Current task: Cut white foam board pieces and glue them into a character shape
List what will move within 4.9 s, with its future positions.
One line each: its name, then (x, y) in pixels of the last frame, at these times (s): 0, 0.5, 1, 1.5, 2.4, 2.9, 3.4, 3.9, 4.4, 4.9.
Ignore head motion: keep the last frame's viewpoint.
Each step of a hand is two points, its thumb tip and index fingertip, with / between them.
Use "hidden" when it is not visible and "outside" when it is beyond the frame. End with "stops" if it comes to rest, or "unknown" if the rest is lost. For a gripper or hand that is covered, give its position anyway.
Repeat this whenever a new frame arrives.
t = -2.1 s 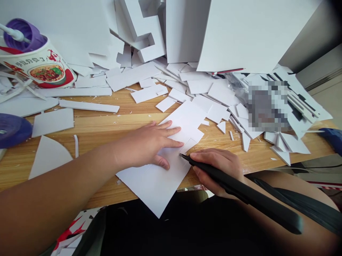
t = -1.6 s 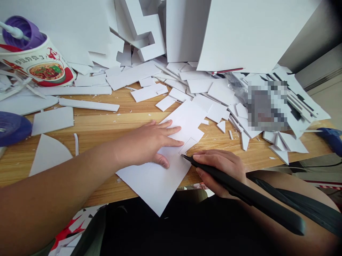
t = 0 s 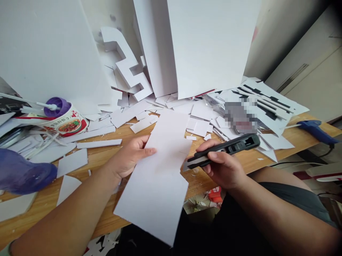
notched white foam board: (159, 176) (158, 161) (167, 170) (167, 174) (162, 167) (162, 162) (159, 142) (151, 148) (158, 146) (159, 149)
black utility knife: (224, 150) (191, 141) (198, 143) (209, 145) (209, 145) (209, 145) (194, 143) (213, 123) (231, 104) (213, 110)
small white foam offcut: hidden hidden (188, 159) (185, 166) (195, 128) hidden hidden hidden hidden hidden
left hand: (161, 149)/(164, 139) (152, 136)/(155, 132) (157, 140)/(163, 135) (157, 144)/(165, 138) (150, 137)/(154, 137) (153, 137)/(154, 132) (150, 134)/(150, 123) (147, 132)/(143, 124) (149, 134)/(148, 127) (149, 134)/(150, 130)
right hand: (209, 153)/(201, 151) (190, 143)/(194, 136) (187, 154)/(183, 152) (188, 163)/(179, 155) (191, 142)/(189, 140) (185, 167)/(181, 159) (195, 149)/(185, 140) (206, 132)/(206, 125) (234, 123)/(230, 97) (215, 128)/(241, 85)

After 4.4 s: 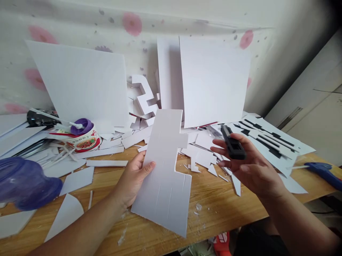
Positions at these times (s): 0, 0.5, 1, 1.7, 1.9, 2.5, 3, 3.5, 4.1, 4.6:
notched white foam board: (165, 174) (165, 178) (166, 184) (168, 183) stops
black utility knife: (232, 144) (216, 146) (198, 164) (197, 170) (197, 170) (198, 169) (197, 171) (199, 167) (201, 163) (202, 161)
left hand: (158, 161)/(157, 153) (158, 161)/(158, 157) (161, 164)/(161, 155) (162, 167)/(162, 155) (162, 167)/(163, 156) (163, 168)/(163, 156) (163, 169)/(164, 156) (165, 170)/(165, 158) stops
right hand: (236, 162)/(231, 137) (219, 163)/(240, 129) (200, 170)/(198, 167) (197, 181)/(195, 167) (196, 180)/(195, 169) (197, 180)/(196, 169) (197, 181)/(196, 169) (198, 178)/(197, 167) (201, 173)/(199, 164) (198, 170)/(199, 162)

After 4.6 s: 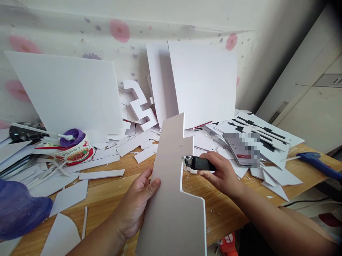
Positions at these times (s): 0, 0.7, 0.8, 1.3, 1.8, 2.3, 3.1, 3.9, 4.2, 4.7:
notched white foam board: (170, 190) (168, 187) (168, 188) (169, 190) (169, 189) (169, 191) (174, 188) (173, 187) (173, 187) (175, 184)
black utility knife: (200, 164) (203, 165) (203, 166) (200, 164) (199, 167) (205, 186) (202, 198) (206, 197) (203, 199) (203, 198)
right hand: (198, 173)/(198, 164) (205, 177)/(200, 162) (204, 178)/(199, 167) (207, 173)/(200, 176) (207, 172)/(205, 183) (214, 192)/(205, 196) (210, 209)/(198, 200) (215, 203)/(196, 198) (213, 209)/(194, 200) (212, 209)/(198, 197)

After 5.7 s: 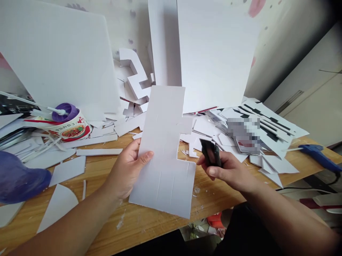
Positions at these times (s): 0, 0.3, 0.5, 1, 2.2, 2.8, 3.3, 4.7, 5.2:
notched white foam board: (164, 153) (164, 153) (165, 166) (136, 138) (165, 184) (162, 180) (157, 175) stops
black utility knife: (211, 156) (204, 151) (206, 148) (215, 146) (287, 158) (247, 165) (207, 160) (204, 170) (205, 168)
left hand: (155, 150)/(154, 143) (157, 152)/(155, 142) (158, 156)/(158, 147) (123, 134)/(131, 131) (147, 178)/(139, 194) (184, 205)/(185, 181) (180, 210)/(180, 181) (179, 208)/(180, 182) (182, 211)/(180, 183)
right hand: (207, 170)/(198, 165) (193, 162)/(192, 162) (192, 156)/(196, 159) (208, 144)/(204, 144) (296, 141)/(250, 123) (223, 165)/(207, 159) (187, 163)/(182, 154) (186, 170)/(178, 158) (186, 168)/(179, 158)

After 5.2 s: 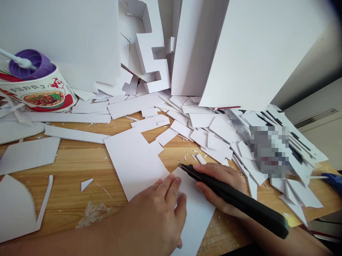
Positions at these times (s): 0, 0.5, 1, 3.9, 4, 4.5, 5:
notched white foam board: (156, 179) (156, 177) (154, 177) (163, 202) (163, 199) (158, 195) (148, 195)
black utility knife: (235, 198) (235, 199) (233, 201) (234, 187) (232, 217) (248, 223) (175, 251)
left hand: (184, 241)/(184, 197) (181, 241)/(183, 196) (185, 252)/(183, 198) (159, 170)/(164, 164) (148, 153)/(154, 151) (155, 155)/(155, 145) (154, 155)/(151, 147)
right hand: (200, 184)/(195, 170) (199, 185)/(194, 170) (200, 186)/(193, 172) (232, 178)/(214, 157) (232, 198)/(210, 187) (245, 205)/(231, 209) outside

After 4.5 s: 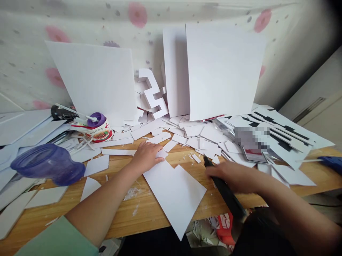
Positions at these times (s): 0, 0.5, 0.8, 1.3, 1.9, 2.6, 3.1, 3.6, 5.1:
notched white foam board: (168, 185) (161, 181) (160, 187) (164, 192) (165, 201) (173, 207) (175, 207) (177, 206) (175, 208)
black utility knife: (224, 189) (179, 209) (191, 202) (214, 196) (223, 179) (203, 158) (201, 161) (200, 166) (207, 173)
left hand: (163, 158)/(162, 152) (162, 158)/(160, 153) (160, 158)/(151, 164) (161, 168)/(155, 171) (170, 178)/(166, 179) (180, 204)/(179, 177) stops
right hand: (223, 179)/(213, 182) (173, 235)/(173, 217) (194, 225)/(189, 223) (215, 204)/(206, 201) (213, 171)/(206, 165) (183, 156)/(184, 152) (182, 161)/(181, 155) (181, 163)/(181, 161) (188, 169)/(187, 167)

